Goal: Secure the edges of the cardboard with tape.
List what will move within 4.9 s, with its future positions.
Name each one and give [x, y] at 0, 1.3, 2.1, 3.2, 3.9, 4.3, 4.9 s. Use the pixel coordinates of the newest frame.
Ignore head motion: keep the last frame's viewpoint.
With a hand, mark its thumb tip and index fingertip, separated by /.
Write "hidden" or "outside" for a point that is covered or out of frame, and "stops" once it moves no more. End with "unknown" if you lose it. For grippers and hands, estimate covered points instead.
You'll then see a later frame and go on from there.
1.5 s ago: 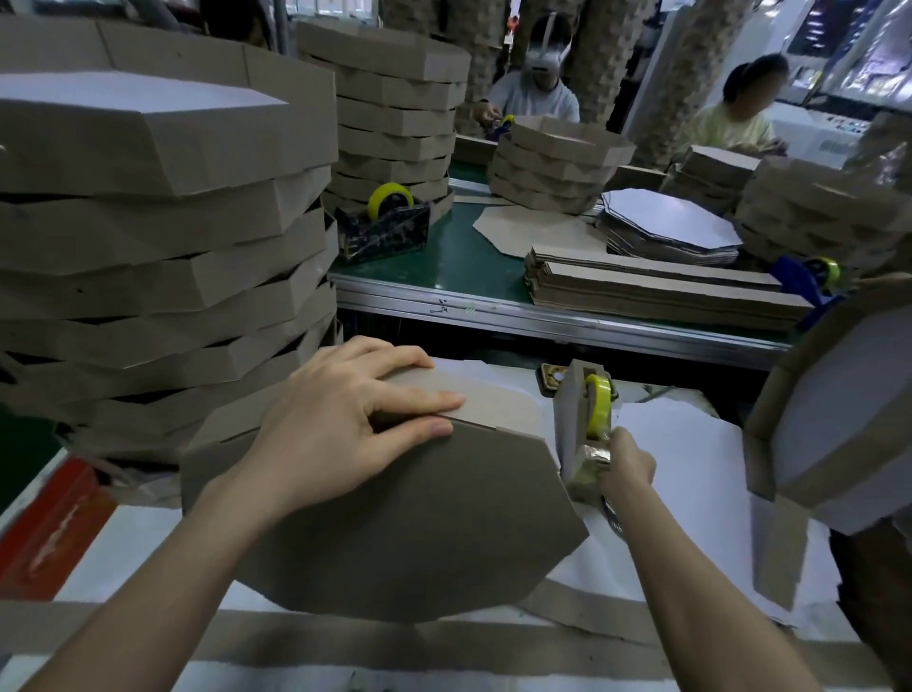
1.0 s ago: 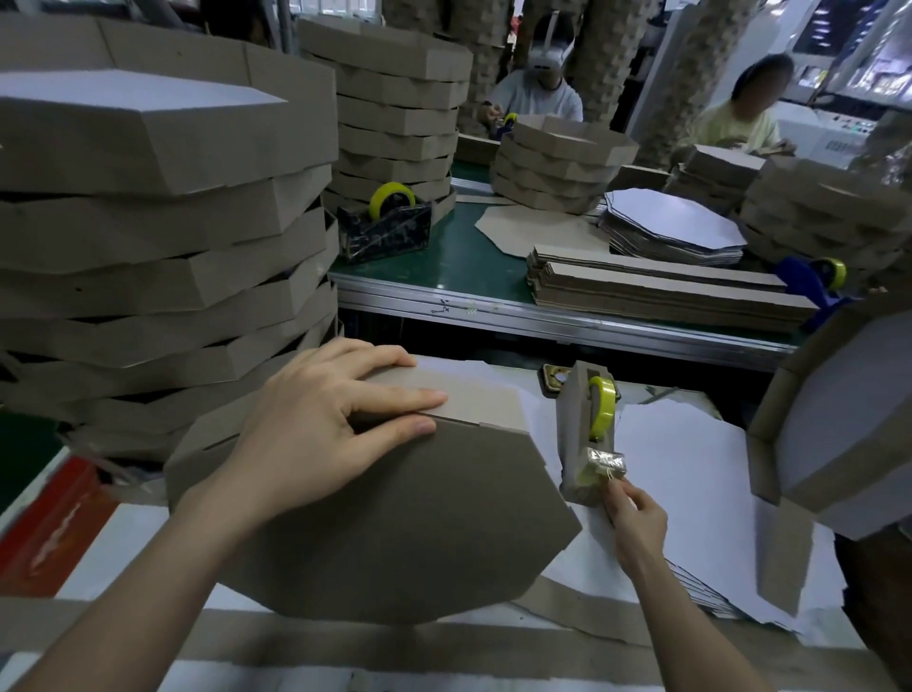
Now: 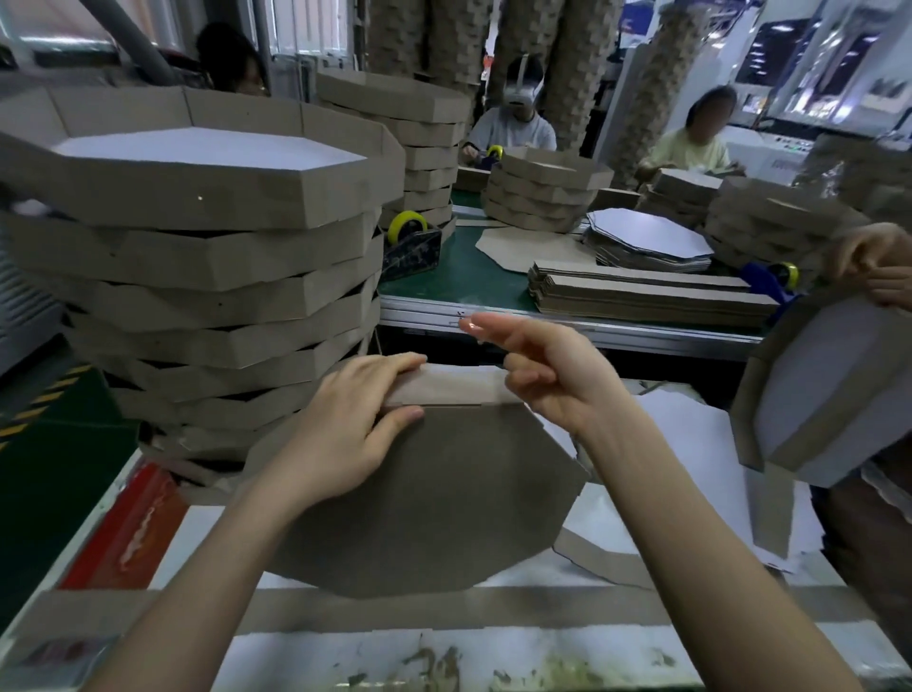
brown polygonal cardboard tray: [416, 482] [400, 500] [401, 495] [411, 492] [428, 494] [453, 488] [412, 487]
piece of clear tape: [472, 327] [445, 439] [442, 412] hidden hidden hidden hidden
left hand: [419, 402]/[427, 353] [413, 411]/[455, 385] [411, 407]/[452, 378] [448, 419]/[450, 395] [532, 455]/[496, 383] [474, 450]/[437, 371] [380, 448]/[356, 373]
right hand: [500, 345]/[471, 326] [485, 468]/[488, 449] [457, 401]/[454, 400] [506, 380]/[493, 367] [531, 405]/[510, 440] [523, 379]/[553, 415] [463, 381]/[490, 412]

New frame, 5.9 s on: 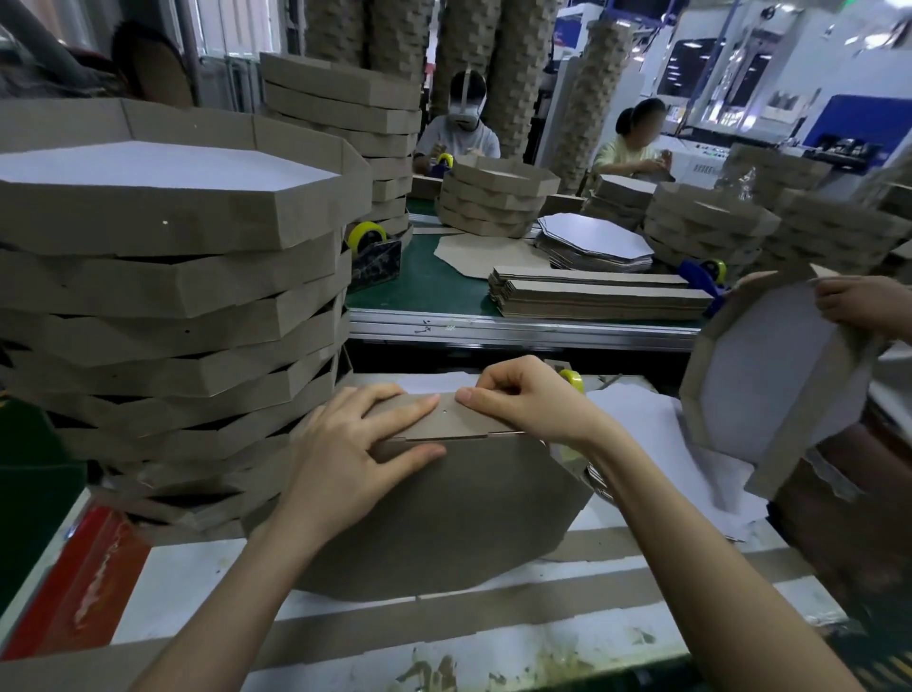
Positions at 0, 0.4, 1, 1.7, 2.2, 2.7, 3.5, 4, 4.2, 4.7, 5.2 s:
brown polygonal cardboard tray: [425, 497] [435, 496] [441, 483] [466, 455] [457, 460] [457, 461] [433, 495] [428, 510] stops
piece of clear tape: hidden hidden hidden hidden [591, 436] [554, 452] [491, 359] [489, 428] [486, 427] [476, 441] [488, 425]
left hand: [435, 440]/[433, 394] [441, 430]/[456, 409] [459, 432]/[468, 402] [486, 401]/[492, 386] [468, 401]/[473, 382] [466, 402]/[470, 385] [464, 413]/[456, 391] [456, 432]/[453, 372] [457, 431]/[476, 379] [458, 425]/[489, 389] [460, 424]/[490, 391]
right hand: [456, 390]/[490, 415] [466, 392]/[492, 420] [567, 389]/[559, 395] [581, 411]/[577, 435] [591, 439]/[588, 449] [552, 453]/[548, 459] [503, 361]/[504, 362] [511, 443]/[490, 425] [512, 447]/[490, 423] [503, 466]/[468, 446] [509, 420]/[511, 413]

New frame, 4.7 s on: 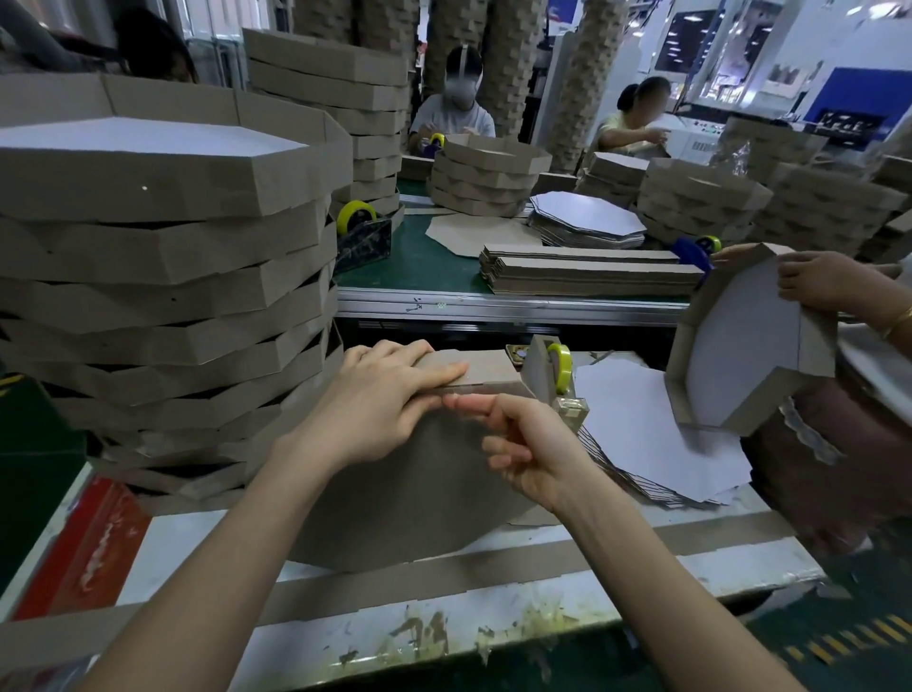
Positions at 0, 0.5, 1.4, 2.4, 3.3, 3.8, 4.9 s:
piece of clear tape: [456, 401] [467, 384] [461, 403] hidden hidden hidden hidden
left hand: [440, 386]/[469, 352] [441, 385]/[470, 353] [476, 379]/[465, 366] [526, 410]/[512, 320] [381, 409]/[362, 331] [396, 404]/[396, 358] [386, 399]/[392, 355]
right hand: [484, 425]/[447, 404] [487, 379]/[489, 373] [455, 413]/[461, 418] [514, 356]/[492, 395] [439, 359]/[443, 370] [454, 363]/[452, 372] [442, 359]/[439, 368]

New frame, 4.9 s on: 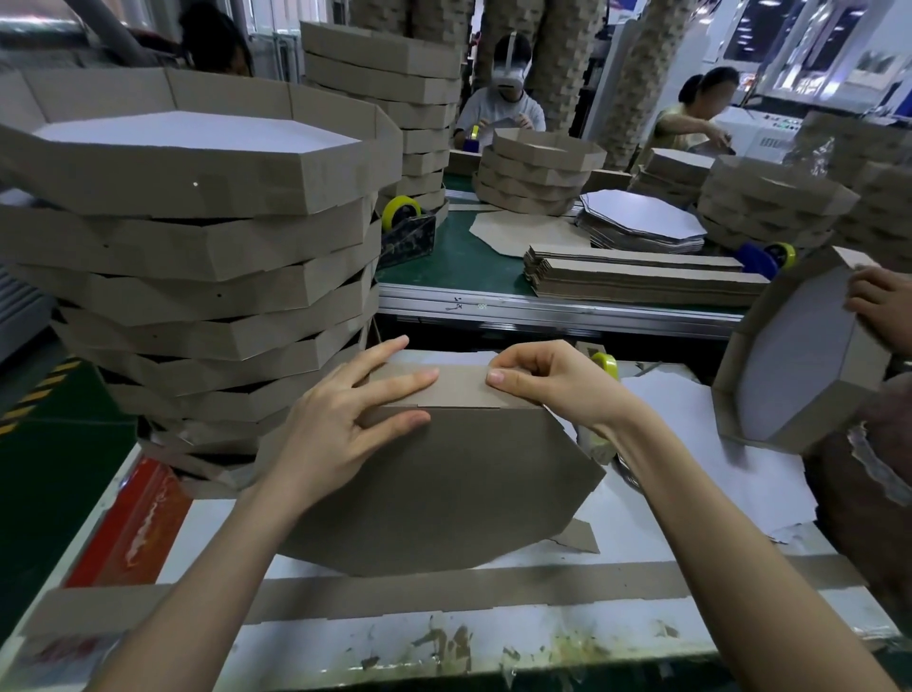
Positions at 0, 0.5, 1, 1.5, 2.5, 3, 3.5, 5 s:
brown polygonal cardboard tray: [435, 474] [437, 464] [465, 442] [486, 425] [461, 434] [433, 457] [408, 476] [423, 468]
piece of clear tape: hidden hidden hidden hidden [565, 407] [505, 283] [463, 389] [477, 390]
left hand: [425, 412]/[433, 365] [449, 397]/[464, 373] [496, 381]/[513, 362] [523, 360]/[533, 347] [474, 364]/[487, 349] [439, 384]/[450, 342] [435, 403]/[439, 321] [436, 390]/[470, 357]
right hand: [484, 370]/[481, 380] [509, 346]/[494, 352] [601, 415]/[610, 415] [608, 409]/[606, 411] [572, 408]/[566, 406] [520, 292]/[514, 290] [497, 413]/[461, 403] [506, 369]/[501, 355]

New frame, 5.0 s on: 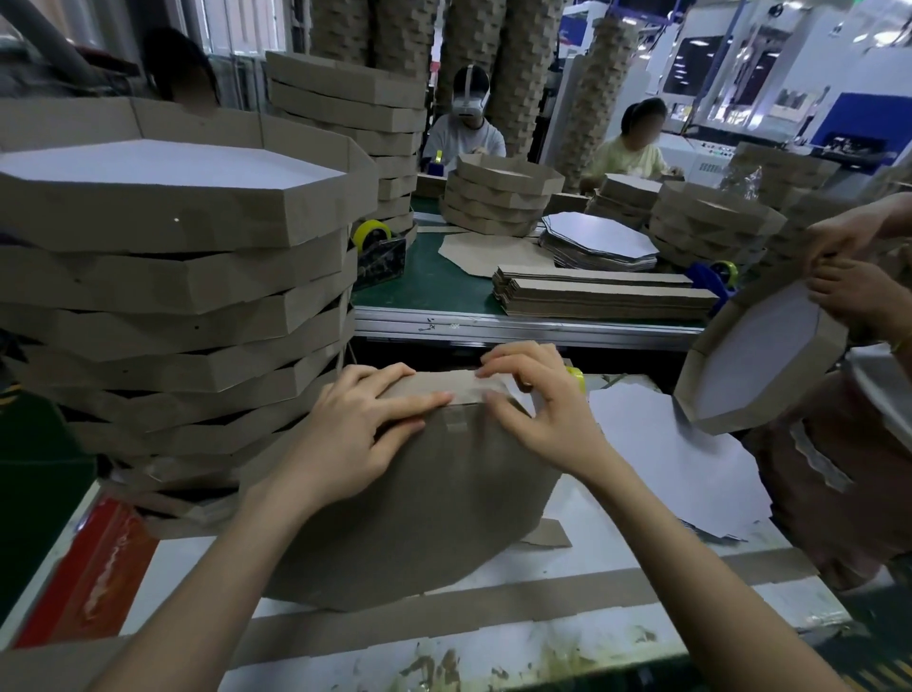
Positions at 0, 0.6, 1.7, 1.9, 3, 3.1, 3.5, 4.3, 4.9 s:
brown polygonal cardboard tray: [410, 492] [414, 484] [414, 491] [420, 484] [420, 491] [423, 491] [416, 486] [427, 479] [469, 447]
left hand: [420, 415]/[453, 381] [423, 401]/[448, 380] [502, 445]/[463, 375] [502, 449]/[465, 360] [432, 434]/[422, 376] [431, 436]/[425, 385] [426, 433]/[433, 383] [430, 414]/[449, 393] [510, 386]/[524, 371]
right hand: [486, 390]/[481, 378] [469, 415]/[462, 391] [492, 389]/[476, 380] [512, 381]/[495, 404] [465, 397]/[461, 395] [464, 399]/[461, 397] [460, 389]/[455, 385] [491, 355]/[479, 362] [578, 429]/[579, 428]

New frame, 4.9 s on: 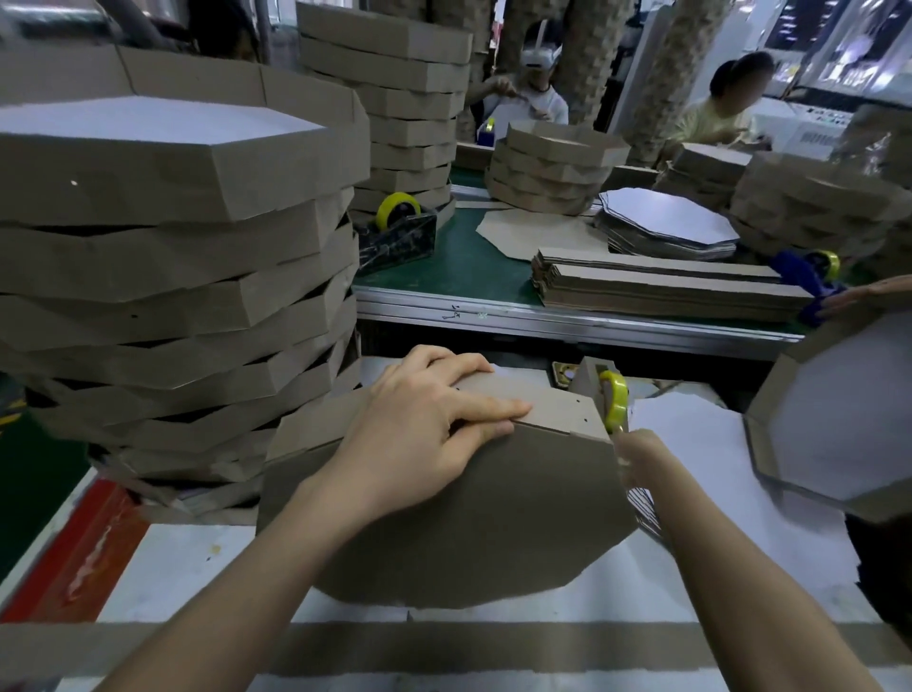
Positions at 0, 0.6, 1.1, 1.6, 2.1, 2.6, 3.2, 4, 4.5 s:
brown polygonal cardboard tray: [445, 492] [468, 480] [473, 489] [457, 495] [403, 519] [381, 537] [369, 538] stops
piece of clear tape: hidden hidden [630, 461] [617, 451] [525, 349] [435, 426] [441, 459] [439, 455] [434, 452]
left hand: [506, 416]/[530, 396] [529, 398]/[549, 383] [525, 403]/[545, 388] [499, 408]/[521, 388] [412, 427]/[431, 395] [405, 453]/[397, 393] [399, 448]/[437, 409] [398, 441]/[441, 397] [398, 440]/[439, 402]
right hand: [613, 449]/[614, 449] [614, 434]/[618, 440] [623, 471]/[620, 483] [611, 462]/[605, 470] [539, 361]/[526, 353] [480, 447]/[435, 431] [476, 489]/[424, 459] [474, 509]/[442, 542] [455, 444]/[455, 428]

